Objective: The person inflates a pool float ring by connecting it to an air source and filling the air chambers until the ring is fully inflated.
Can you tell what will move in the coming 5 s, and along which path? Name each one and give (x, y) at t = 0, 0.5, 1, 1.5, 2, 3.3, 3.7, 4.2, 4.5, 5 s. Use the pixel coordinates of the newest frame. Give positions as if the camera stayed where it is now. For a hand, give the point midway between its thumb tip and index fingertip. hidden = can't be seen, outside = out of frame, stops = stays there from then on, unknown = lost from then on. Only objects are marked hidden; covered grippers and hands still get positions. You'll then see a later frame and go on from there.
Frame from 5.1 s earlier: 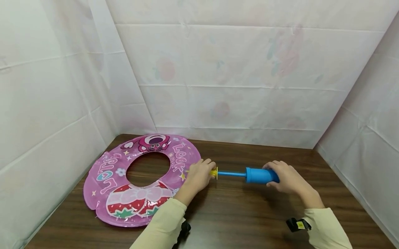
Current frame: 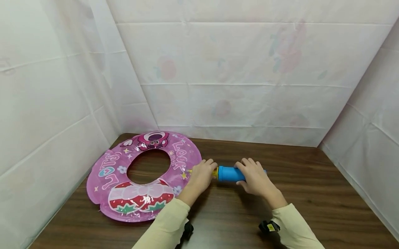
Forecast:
blue hand air pump with yellow nozzle: (226, 174) (227, 176) (240, 176) (255, 176) (262, 177) (227, 172) (228, 171) (242, 172) (251, 174) (261, 176)
right hand: (230, 176) (233, 179) (247, 178) (265, 178) (272, 180) (231, 174) (233, 172) (249, 174) (259, 176) (271, 178)

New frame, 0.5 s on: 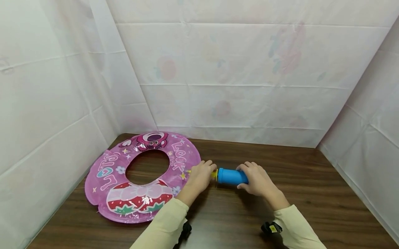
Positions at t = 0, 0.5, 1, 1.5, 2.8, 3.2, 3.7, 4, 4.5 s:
blue hand air pump with yellow nozzle: (226, 176) (239, 176) (255, 177) (261, 178) (226, 173) (227, 172) (241, 173) (250, 175) (260, 176)
right hand: (232, 179) (247, 179) (264, 179) (271, 181) (231, 174) (232, 173) (248, 174) (258, 176) (270, 178)

